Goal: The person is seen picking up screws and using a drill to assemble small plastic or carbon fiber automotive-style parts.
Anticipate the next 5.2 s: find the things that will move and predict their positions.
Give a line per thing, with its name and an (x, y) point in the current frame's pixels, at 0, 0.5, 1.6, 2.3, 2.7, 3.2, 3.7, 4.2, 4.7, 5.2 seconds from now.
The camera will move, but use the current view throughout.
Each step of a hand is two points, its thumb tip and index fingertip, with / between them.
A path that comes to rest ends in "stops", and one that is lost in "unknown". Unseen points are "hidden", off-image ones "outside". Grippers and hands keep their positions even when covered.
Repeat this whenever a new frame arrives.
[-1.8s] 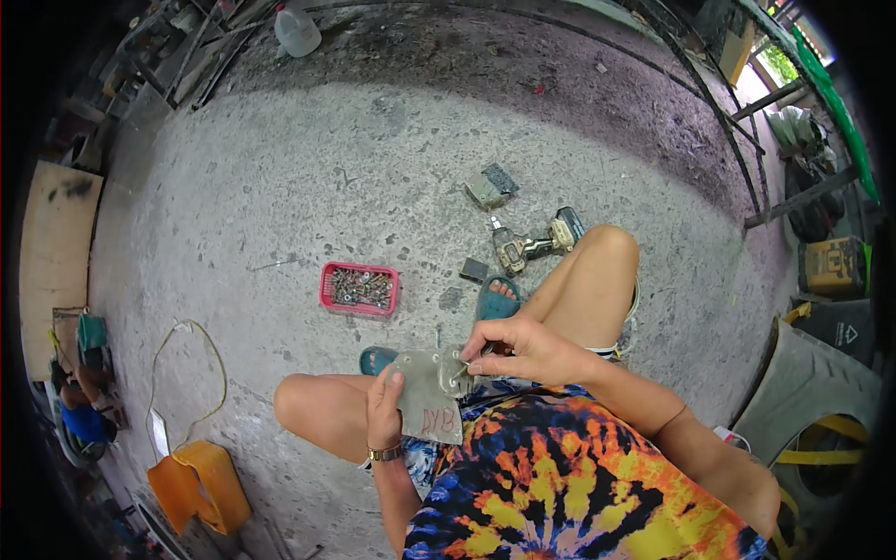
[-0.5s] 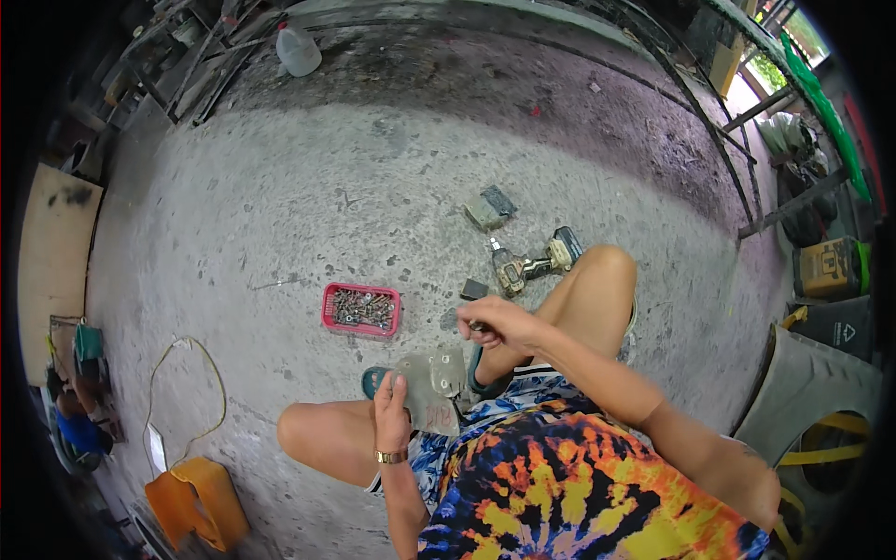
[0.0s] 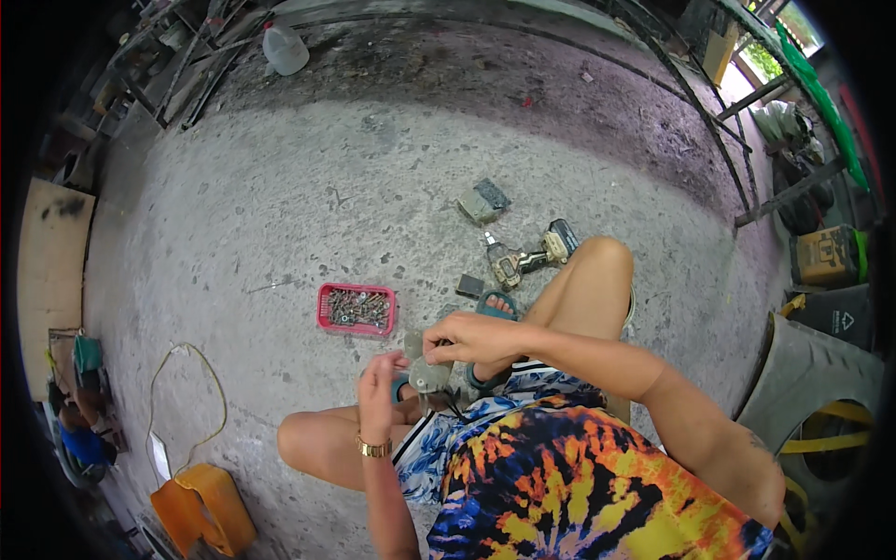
gray-green molded part with carbon fiber edge: (427, 367) (410, 340) (386, 348) (398, 335) (416, 332) (419, 343) (420, 341) (434, 375) (409, 356) (392, 351)
cordless impact drill: (528, 258) (528, 258) (528, 258) (528, 258) (528, 258) (528, 258) (528, 258) (528, 258) (524, 258) (502, 258)
small metal bolt: hidden hidden hidden (441, 296) (442, 319) (429, 348) (434, 346) (417, 355) (403, 357) (385, 349)
left hand: (394, 358)/(401, 351) (407, 341)/(405, 332) (385, 355)/(379, 349) (401, 347)/(393, 333) (420, 348)/(409, 331) (432, 365)/(420, 347) (438, 364)/(425, 346) (430, 361)/(425, 347) (407, 362)/(401, 350) (387, 353)/(381, 345)
right hand: (431, 363)/(436, 358) (457, 296)/(455, 296) (466, 291)/(457, 281) (440, 298)/(441, 292) (449, 315)/(438, 303) (443, 348)/(427, 340) (444, 349)/(441, 339) (430, 358)/(427, 348) (522, 259)/(519, 248) (501, 270)/(498, 246)

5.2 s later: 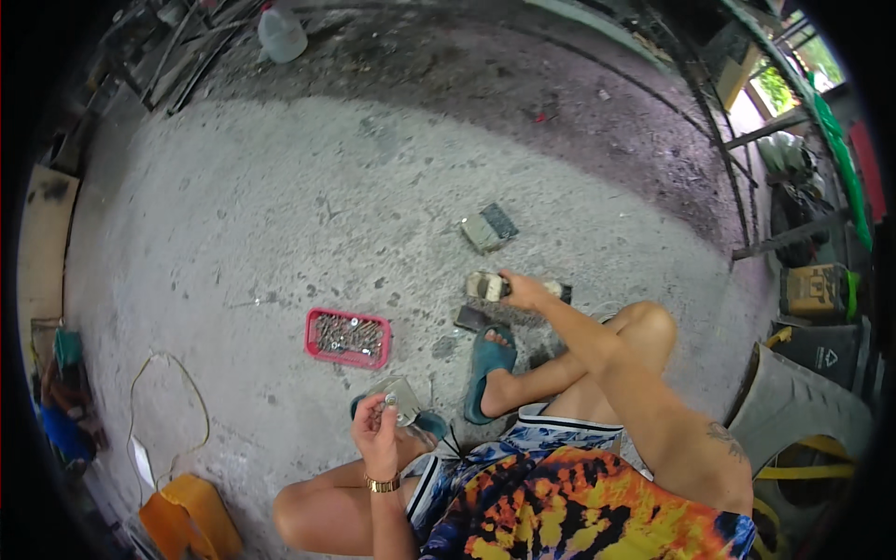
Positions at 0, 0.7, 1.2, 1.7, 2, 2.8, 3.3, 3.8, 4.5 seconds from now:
gray-green molded part with carbon fiber edge: (398, 402) (410, 406) (410, 423) (408, 415) (408, 413) (414, 412) stops
cordless impact drill: (510, 290) (532, 414) (520, 449) (519, 437) (533, 441) (538, 440) (540, 439) stops
left hand: (393, 404)/(387, 394) (404, 403)/(399, 391) (421, 416)/(418, 405) (431, 417)/(424, 399) (439, 426)/(423, 405) (446, 428)/(435, 413) (443, 428)/(437, 413) (446, 427)/(433, 416) (448, 431)/(443, 417)
right hand: (508, 302)/(505, 275) (517, 428)/(500, 392) (523, 462)/(504, 428) (523, 455)/(506, 422) (528, 459)/(516, 418) unknown

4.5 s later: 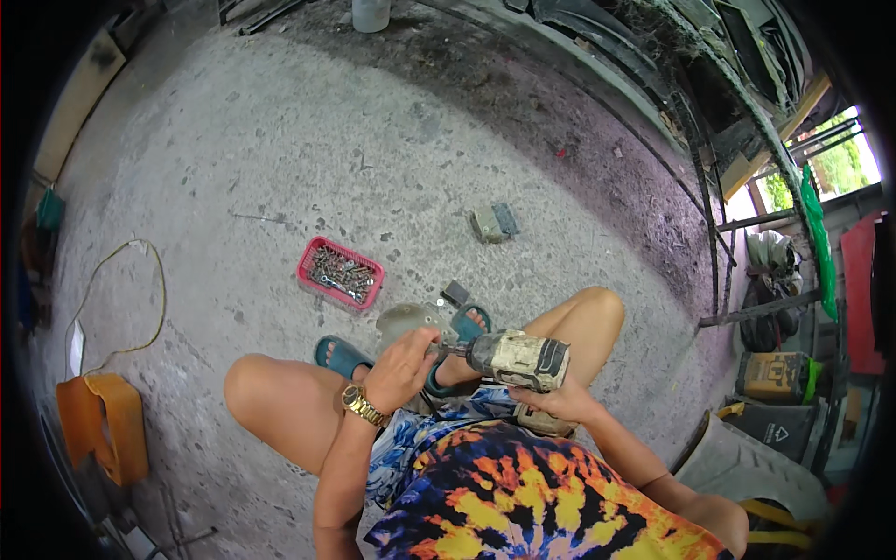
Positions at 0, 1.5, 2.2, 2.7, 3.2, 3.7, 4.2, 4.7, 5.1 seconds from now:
gray-green molded part with carbon fiber edge: (410, 326) hidden (412, 315) (410, 311) (371, 315) (374, 283) (376, 282) (404, 280) (372, 264)
cordless impact drill: (525, 368) (501, 376) (606, 341) (591, 236) (535, 287) (533, 269) stops
right hand: (510, 396)/(507, 360) (498, 407)/(497, 369) (591, 370)/(590, 337) (588, 248)/(587, 224) (531, 300)/(529, 277) (451, 305)/(446, 301) (452, 303)/(447, 300) (450, 304)/(445, 303) (439, 308)/(436, 309)

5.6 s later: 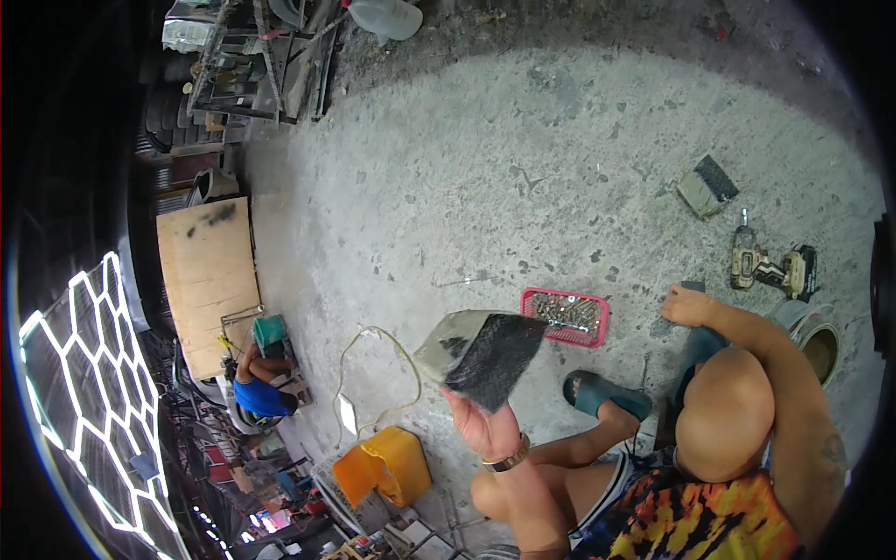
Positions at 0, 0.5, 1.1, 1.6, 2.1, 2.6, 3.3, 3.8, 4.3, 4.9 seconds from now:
gray-green molded part with carbon fiber edge: (477, 356) (546, 376) (548, 416) (538, 431) (539, 432) (554, 420) (565, 411) (580, 401) (587, 387) (564, 403)
small metal washer: hidden (650, 340) (582, 461) hidden hidden hidden hidden hidden hidden hidden
small metal nut: hidden hidden hidden hidden (758, 327) (589, 476) (612, 451) hidden hidden (608, 465)
left hand: (444, 390)/(445, 362) (569, 424)/(574, 411) (580, 452)/(586, 450) (581, 461)/(581, 463) (579, 467)/(580, 468) (593, 458)/(594, 457) (603, 454)/(608, 451) (632, 448)/(629, 445) (638, 438)/(637, 435) (601, 442)/(608, 439)
right hand: (672, 310)/(671, 310) (662, 338)/(656, 324) (594, 458)/(594, 448) (592, 490)/(587, 478) (757, 318)/(756, 317) (607, 479)/(596, 472) (621, 453)/(622, 440) (640, 420)/(654, 415) (638, 408)/(660, 408) (637, 465)/(633, 454)

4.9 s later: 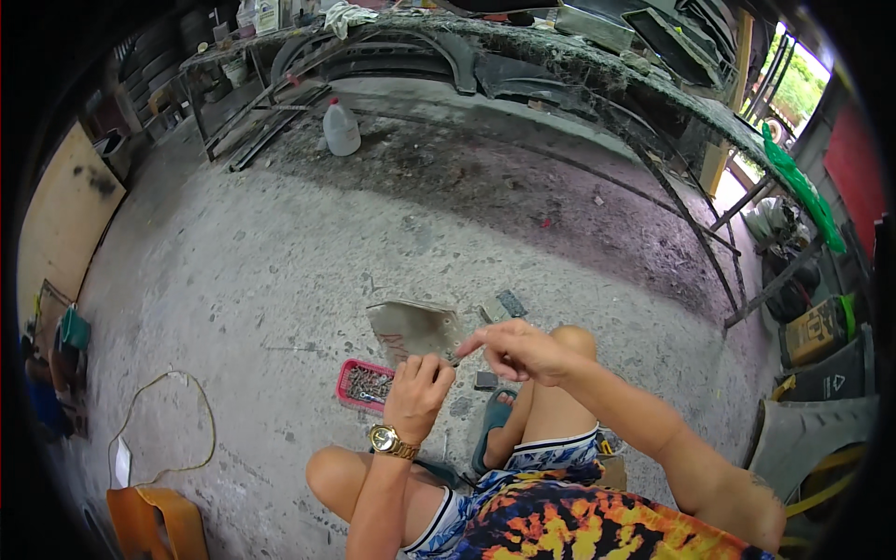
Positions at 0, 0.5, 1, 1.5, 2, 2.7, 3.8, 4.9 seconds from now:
gray-green molded part with carbon fiber edge: (413, 333) (407, 335) (418, 370) (407, 404) (366, 395) (309, 408) (303, 373) (327, 371)
small metal bolt: hidden hidden (416, 358) (406, 388) (357, 385) (288, 408) (283, 375) (306, 369)
small metal bolt: hidden hidden hidden hidden hidden hidden (389, 418) (359, 416)
left hand: (437, 379)/(444, 367) (431, 378)/(436, 366) (413, 373)/(406, 367) (382, 389)/(388, 389) (353, 406)/(354, 406) (293, 421)/(292, 419) (296, 390)/(297, 392) (314, 379)/(321, 389)
right hand: (475, 332)/(467, 356) (470, 337)/(458, 360) (468, 352)/(457, 346) (418, 390)/(411, 383) (373, 366)/(368, 363) (412, 391)/(411, 391) (390, 411)/(393, 415) (365, 412)/(369, 412)

